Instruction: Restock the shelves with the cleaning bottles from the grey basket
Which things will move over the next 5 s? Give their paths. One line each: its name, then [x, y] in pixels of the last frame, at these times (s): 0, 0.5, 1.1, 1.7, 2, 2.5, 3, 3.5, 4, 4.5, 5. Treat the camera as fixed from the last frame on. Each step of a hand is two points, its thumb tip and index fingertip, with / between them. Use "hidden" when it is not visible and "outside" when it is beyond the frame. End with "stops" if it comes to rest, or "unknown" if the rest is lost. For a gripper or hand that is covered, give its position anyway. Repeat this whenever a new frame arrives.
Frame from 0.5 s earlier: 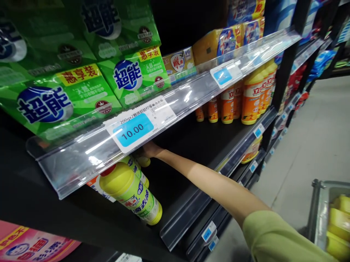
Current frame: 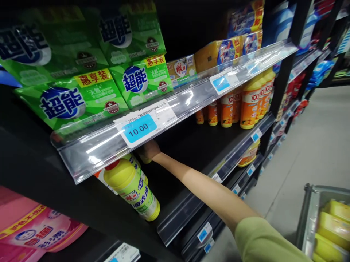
yellow dish soap bottle with red cap: [143, 154] [155, 139] hidden hidden hidden hidden hidden hidden hidden hidden hidden
right hand: [135, 152]/[138, 141] [258, 175]/[249, 166] outside outside outside outside outside outside outside outside outside

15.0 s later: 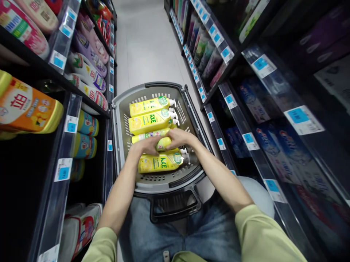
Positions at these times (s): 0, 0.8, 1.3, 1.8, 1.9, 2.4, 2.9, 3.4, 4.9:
yellow dish soap bottle with red cap: [165, 143] [160, 131] [157, 132] [152, 135] [154, 136] [150, 140] stops
left hand: [158, 153]/[165, 139] [161, 125]/[167, 118] [142, 110]/[155, 115] [132, 113]/[152, 116] [135, 113]/[153, 118] [134, 111]/[148, 116] stops
right hand: [166, 149]/[168, 144] [158, 162]/[163, 153] [161, 158]/[164, 147] [157, 162]/[161, 152] [158, 162]/[163, 154] [155, 171]/[158, 153] [157, 170]/[158, 153] stops

